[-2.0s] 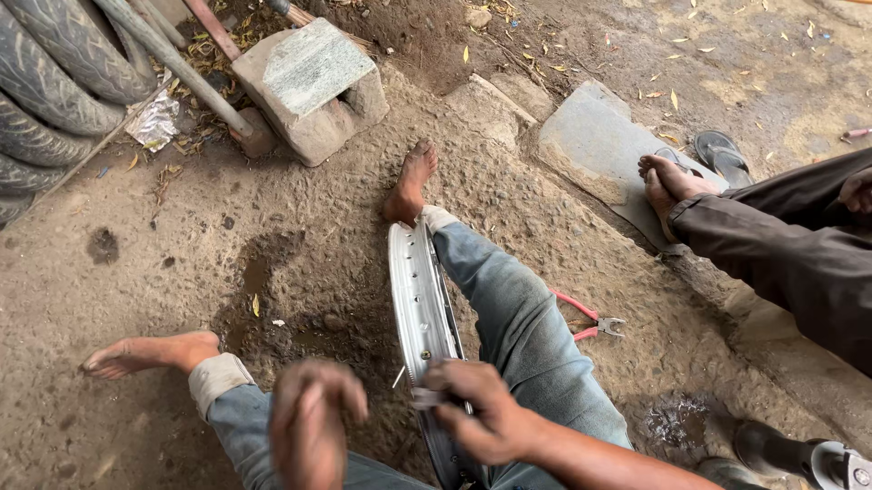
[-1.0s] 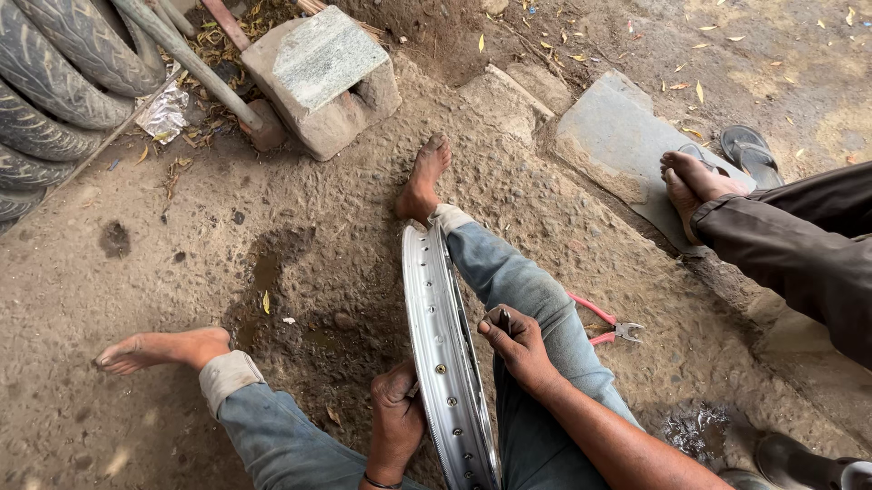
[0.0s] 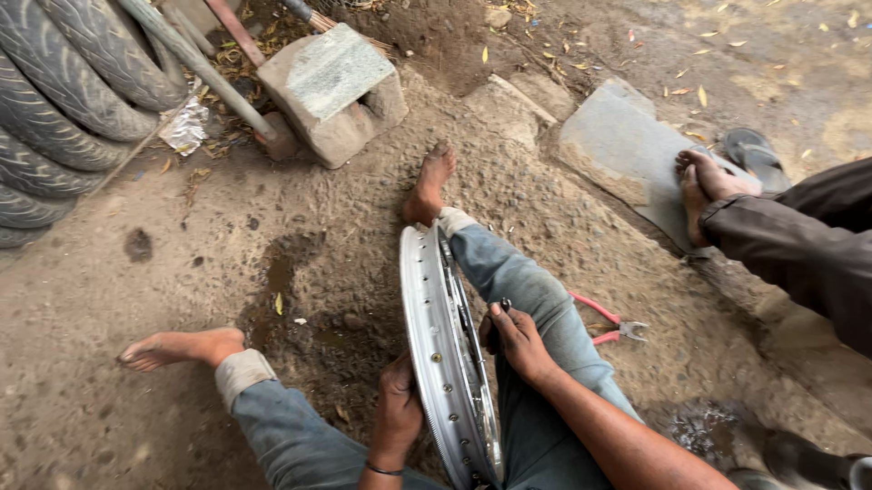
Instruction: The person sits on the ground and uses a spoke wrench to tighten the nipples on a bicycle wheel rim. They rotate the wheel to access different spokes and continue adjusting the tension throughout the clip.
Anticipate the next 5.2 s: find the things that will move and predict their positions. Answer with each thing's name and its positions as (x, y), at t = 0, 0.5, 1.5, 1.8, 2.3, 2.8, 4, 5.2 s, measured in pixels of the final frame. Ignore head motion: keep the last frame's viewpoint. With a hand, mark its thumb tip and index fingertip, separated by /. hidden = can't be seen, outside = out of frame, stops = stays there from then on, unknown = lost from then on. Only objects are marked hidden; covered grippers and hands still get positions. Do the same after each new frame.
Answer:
small metal spoke wrench: (504, 306) (479, 352) (494, 330) hidden hidden hidden (515, 319) (513, 319)
left hand: (432, 369)/(441, 348) (406, 365)/(423, 341) (438, 350)/(455, 368) (430, 352)/(416, 325) (442, 398)/(424, 387) (411, 419)/(418, 409) (412, 377)/(428, 354) (434, 358)/(440, 344)
right hand: (496, 305)/(486, 337) (479, 323)/(472, 346) (472, 342)/(459, 340) (443, 330)/(428, 330) (446, 344)/(437, 331) (445, 341)/(437, 345) (485, 311)/(488, 331) (487, 311)/(487, 331)

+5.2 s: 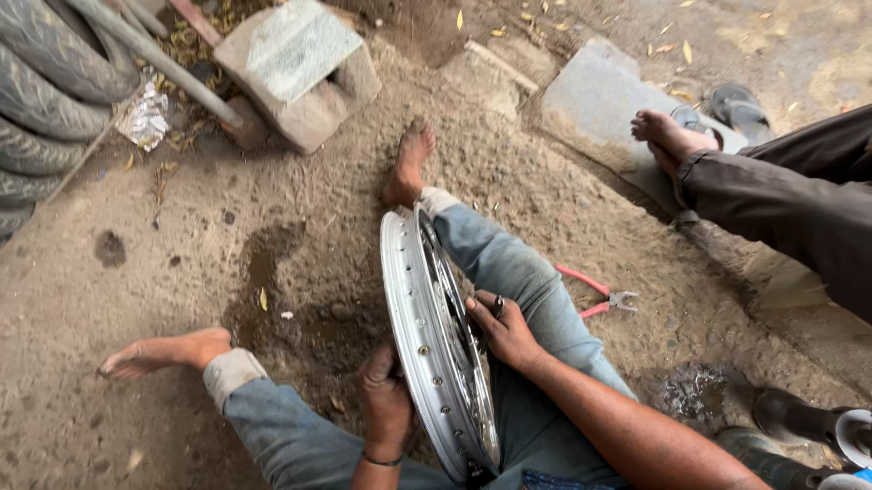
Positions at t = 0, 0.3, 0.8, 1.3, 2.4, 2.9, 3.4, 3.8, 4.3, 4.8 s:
small metal spoke wrench: (497, 306) (496, 305) (497, 306) (498, 307) (466, 341) hidden hidden hidden hidden hidden
left hand: (416, 353)/(421, 339) (414, 361)/(428, 353) (415, 351)/(420, 334) (421, 354)/(424, 351) (421, 359)/(430, 346) (421, 347)/(432, 339) (421, 343)/(446, 344) (416, 350)/(419, 327) (428, 396)/(390, 357) (417, 358)/(397, 323)
right hand: (470, 301)/(471, 320) (470, 300)/(472, 320) (469, 301)/(473, 320) (469, 301)/(472, 320) (465, 355)/(462, 338) (462, 378)/(434, 351) (454, 357)/(456, 348) (441, 310)/(434, 302) (417, 332)/(404, 330) (418, 319)/(417, 325)

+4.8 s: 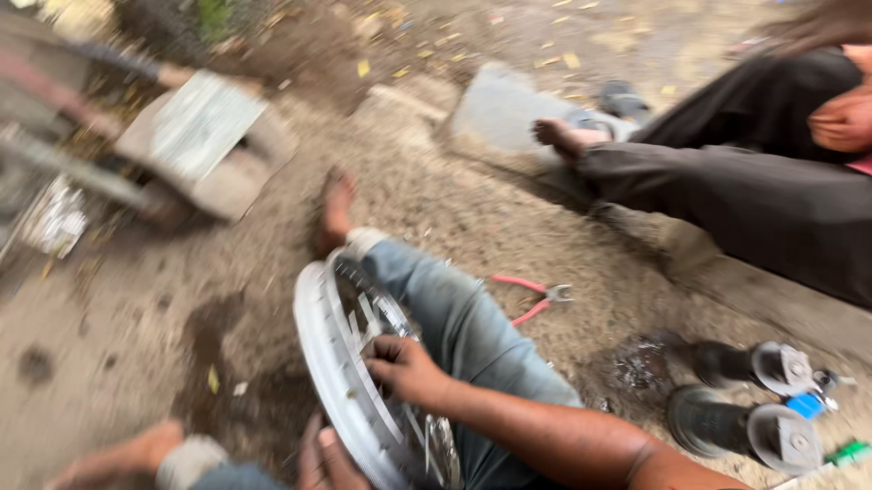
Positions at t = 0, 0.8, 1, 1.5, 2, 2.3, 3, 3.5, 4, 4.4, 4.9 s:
silver spoked wheel rim: (375, 374) (373, 366) (379, 369) (384, 379) (383, 380) (384, 380) (383, 382) (384, 370) (372, 384) (375, 394) (376, 355)
small metal spoke wrench: hidden (390, 320) (405, 332) (404, 335) (405, 336) (405, 338) (404, 338) (405, 332) (361, 390) (366, 392) (368, 375)
left hand: (364, 403)/(344, 371) (302, 419)/(279, 388) (356, 410)/(366, 380) (358, 402)/(361, 385) (361, 398)/(363, 387) (363, 397)/(371, 382) (362, 401)/(367, 389) (352, 403)/(359, 376) (361, 399)/(359, 376) (362, 402)/(362, 374) (353, 388)/(351, 363)
right hand: (365, 363)/(365, 369) (395, 346)/(385, 334) (404, 339)/(401, 336) (405, 343)/(401, 342) (403, 343)/(400, 342) (403, 344)/(400, 343) (403, 345)/(399, 343) (400, 342)/(397, 341) (350, 408)/(356, 386) (357, 408)/(357, 391) (356, 395)/(358, 378)

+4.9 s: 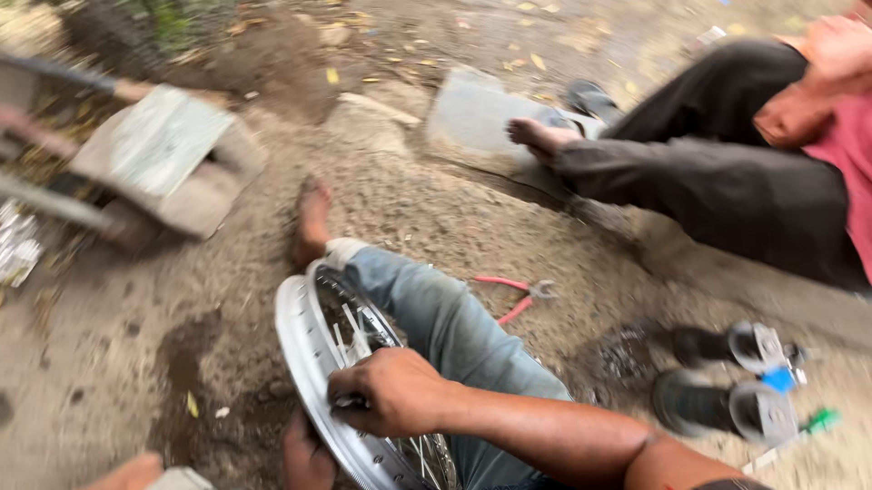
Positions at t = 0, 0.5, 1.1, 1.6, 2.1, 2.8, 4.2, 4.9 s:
silver spoked wheel rim: (358, 378) (360, 381) (364, 400) (363, 403) (364, 411) stops
small metal spoke wrench: (350, 402) (349, 405) (358, 409) (356, 415) (361, 420) (357, 422) stops
left hand: (339, 415)/(334, 389) (337, 416)/(334, 392) (347, 421)/(343, 399) stops

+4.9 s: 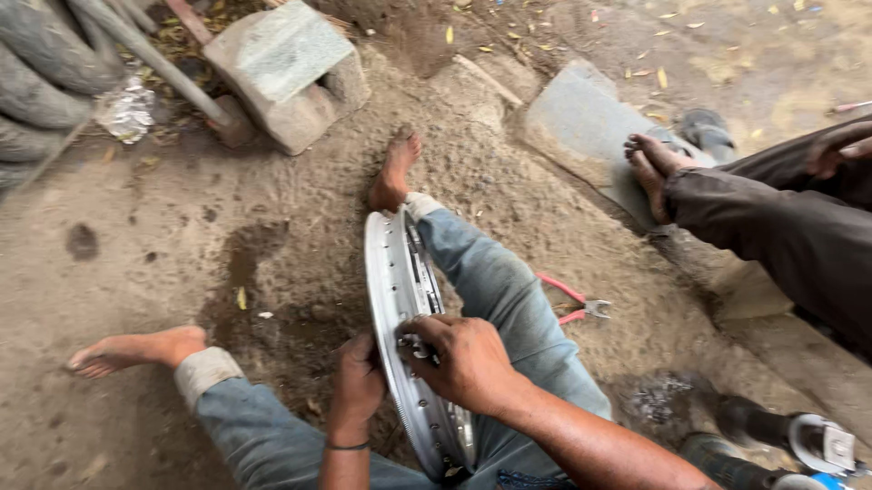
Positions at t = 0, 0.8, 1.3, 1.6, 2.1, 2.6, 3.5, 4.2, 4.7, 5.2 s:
silver spoked wheel rim: (417, 343) (419, 343) (420, 342) (419, 310) (410, 321) (391, 383) (426, 344) (422, 357) (420, 352) (429, 344)
small metal spoke wrench: (418, 347) (418, 351) (527, 268) (578, 270) (523, 315) (442, 380) (476, 395) hidden hidden (491, 413)
left hand: (393, 348)/(401, 329) (401, 352)/(402, 335) (389, 346)/(386, 345) (350, 312)/(356, 298) (386, 394)/(402, 376) (369, 452)/(370, 415) (415, 379)/(430, 354) (413, 397)/(379, 359) (388, 424)/(394, 409) (435, 422)/(432, 406)
right hand: (403, 357)/(405, 335) (403, 358)/(406, 339) (511, 272)/(517, 265) (565, 275)/(573, 275) (567, 285)/(565, 286) (456, 349)/(453, 362) (464, 374)/(469, 374) (397, 371)/(389, 349) (441, 338)/(444, 345) (477, 399)/(474, 399)

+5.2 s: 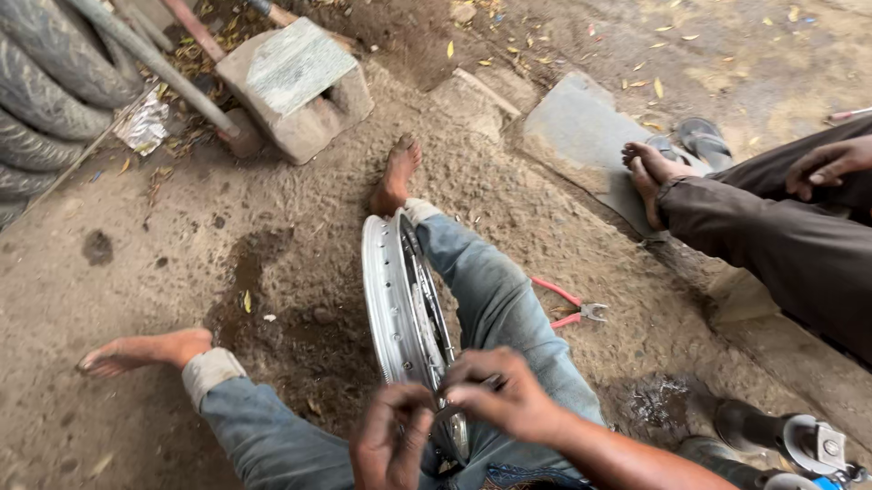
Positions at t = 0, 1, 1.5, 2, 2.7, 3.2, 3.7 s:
silver spoked wheel rim: (411, 333) (391, 351) (408, 345) (394, 335) (406, 335) (424, 308) (413, 315)
small metal spoke wrench: (470, 396) (458, 377) hidden hidden hidden hidden hidden
left hand: (419, 408)/(418, 395) (397, 373)/(421, 360) (398, 371)/(345, 343) (388, 382)/(396, 359) (408, 334)/(422, 315) (431, 327)/(435, 315) (425, 323)/(424, 297)
right hand: (456, 383)/(455, 384) (451, 374)/(449, 370) (409, 352)/(399, 327) (438, 326)/(427, 326) (428, 307)/(451, 319) (468, 291)/(473, 284) (441, 299)/(448, 302)

